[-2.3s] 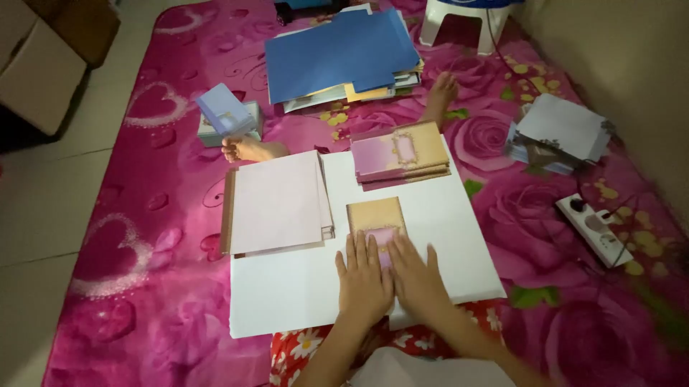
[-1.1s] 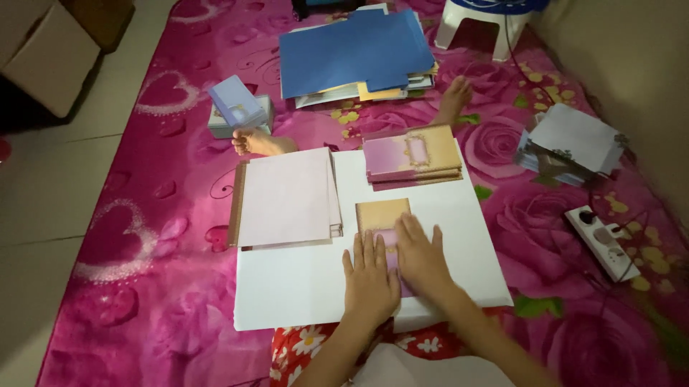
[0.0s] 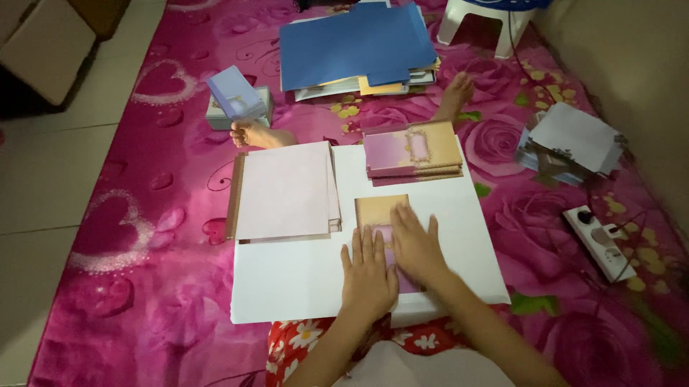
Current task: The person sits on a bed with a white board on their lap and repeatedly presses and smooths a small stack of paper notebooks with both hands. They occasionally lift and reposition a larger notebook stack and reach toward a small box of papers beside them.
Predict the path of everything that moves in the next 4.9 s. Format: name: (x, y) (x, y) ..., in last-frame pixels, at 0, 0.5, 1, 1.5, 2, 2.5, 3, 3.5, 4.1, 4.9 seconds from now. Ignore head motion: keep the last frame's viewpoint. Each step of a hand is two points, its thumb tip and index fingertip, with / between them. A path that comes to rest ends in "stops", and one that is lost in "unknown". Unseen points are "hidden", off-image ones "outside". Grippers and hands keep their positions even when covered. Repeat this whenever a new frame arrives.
right hand: (395, 236)/(396, 210) (400, 282)/(401, 252) (399, 264)/(397, 229) (392, 228)/(393, 200) (396, 240)/(396, 215) (405, 277)/(403, 246) (400, 273)/(398, 242) (393, 230)/(393, 208) (399, 230)/(396, 209) (401, 260)/(402, 226)

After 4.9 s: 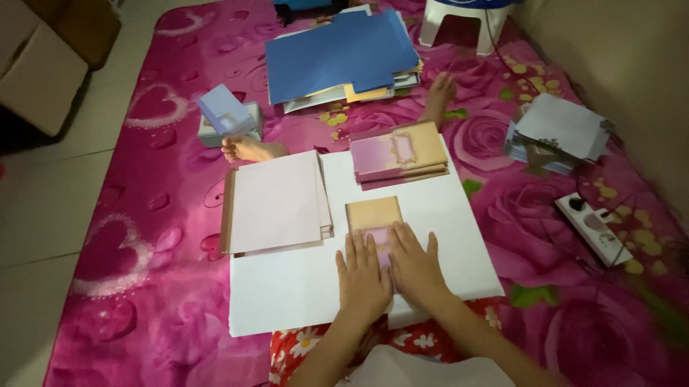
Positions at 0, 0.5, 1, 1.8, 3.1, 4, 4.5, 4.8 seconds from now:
left hand: (386, 267)/(367, 239) (386, 234)/(362, 207) (382, 234)/(362, 208) (383, 237)/(361, 212) (385, 243)/(364, 218) (391, 279)/(371, 251) (388, 260)/(367, 231) (386, 253)/(365, 229)

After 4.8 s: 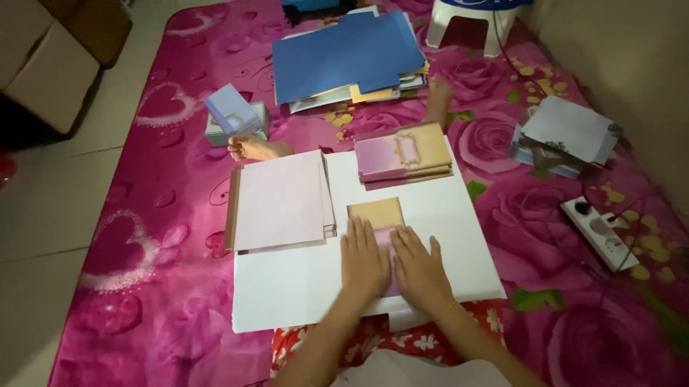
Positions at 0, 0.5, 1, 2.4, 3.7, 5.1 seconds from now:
left hand: (387, 248)/(367, 223) (393, 266)/(377, 239) (393, 269)/(378, 239) (389, 245)/(372, 219) (388, 236)/(368, 210) (389, 239)/(369, 214)

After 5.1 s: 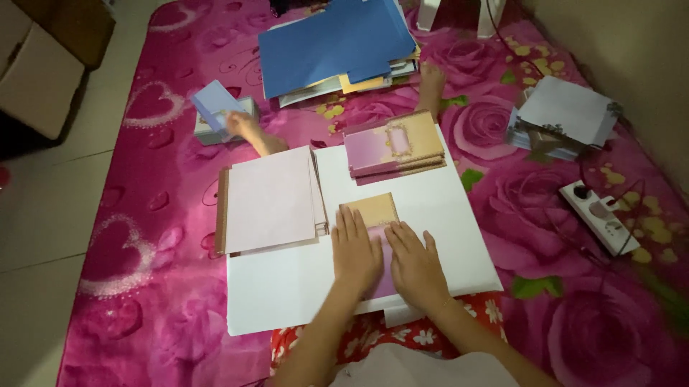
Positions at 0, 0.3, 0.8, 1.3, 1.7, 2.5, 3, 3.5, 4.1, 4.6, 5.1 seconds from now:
purple and gold folded card: (375, 243) (374, 243) (374, 243) (382, 259) (385, 268) (390, 150) (387, 139) stops
purple and gold card with pale pink inside: (267, 200) (267, 200) (267, 200) (267, 200) (267, 200) (267, 200) (267, 200) (267, 200) (276, 207) (362, 235) (373, 248)
left hand: (377, 237)/(356, 212) (388, 275)/(370, 244) (383, 264)/(364, 236) (382, 318)/(373, 267) (368, 314)/(337, 254) (364, 169)/(343, 153) (367, 152)/(339, 136) (267, 207)/(222, 199) (249, 242)/(241, 241) (397, 292)/(373, 259) (378, 263)/(356, 237)
right hand: (396, 253)/(387, 231) (395, 253)/(386, 232) (394, 258)/(388, 229) (394, 261)/(392, 241) (392, 277)/(397, 256) (421, 158)/(434, 136) (414, 141)/(429, 130) (365, 175)/(368, 162) (335, 228)/(331, 219) (385, 245)/(394, 213) (384, 272)/(379, 248)

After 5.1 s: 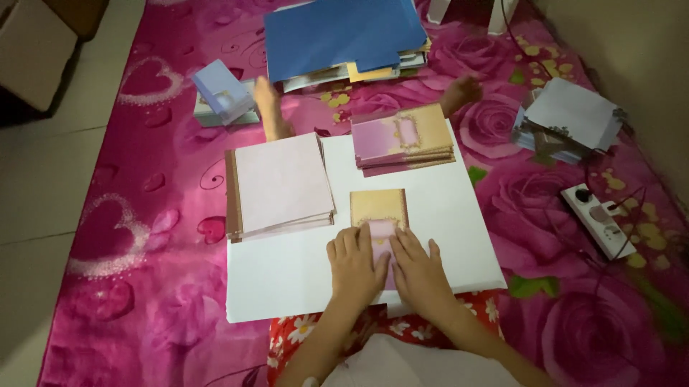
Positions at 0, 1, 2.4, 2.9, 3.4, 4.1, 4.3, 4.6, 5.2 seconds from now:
right hand: (396, 263)/(391, 237) (385, 214)/(381, 194) (397, 243)/(389, 219) (385, 216)/(384, 196) (384, 225)/(384, 200) (387, 216)/(385, 195) (391, 234)/(388, 213) (392, 264)/(391, 235) (396, 267)/(393, 238)

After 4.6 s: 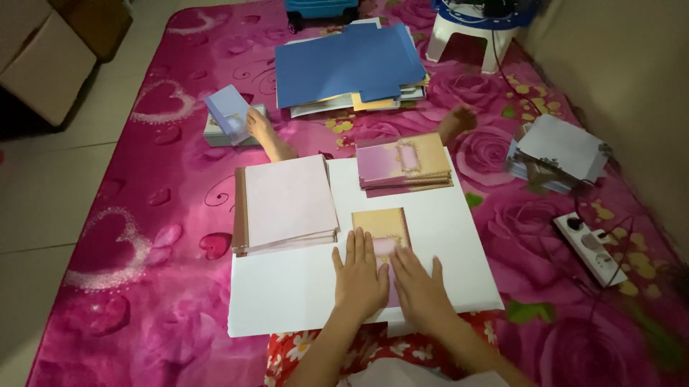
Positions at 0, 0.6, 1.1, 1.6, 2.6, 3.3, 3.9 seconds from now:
right hand: (395, 284)/(394, 256) (399, 287)/(396, 258) (392, 274)/(393, 247) (389, 236)/(389, 212) (399, 287)/(394, 257) (398, 295)/(393, 264) (398, 264)/(395, 240)

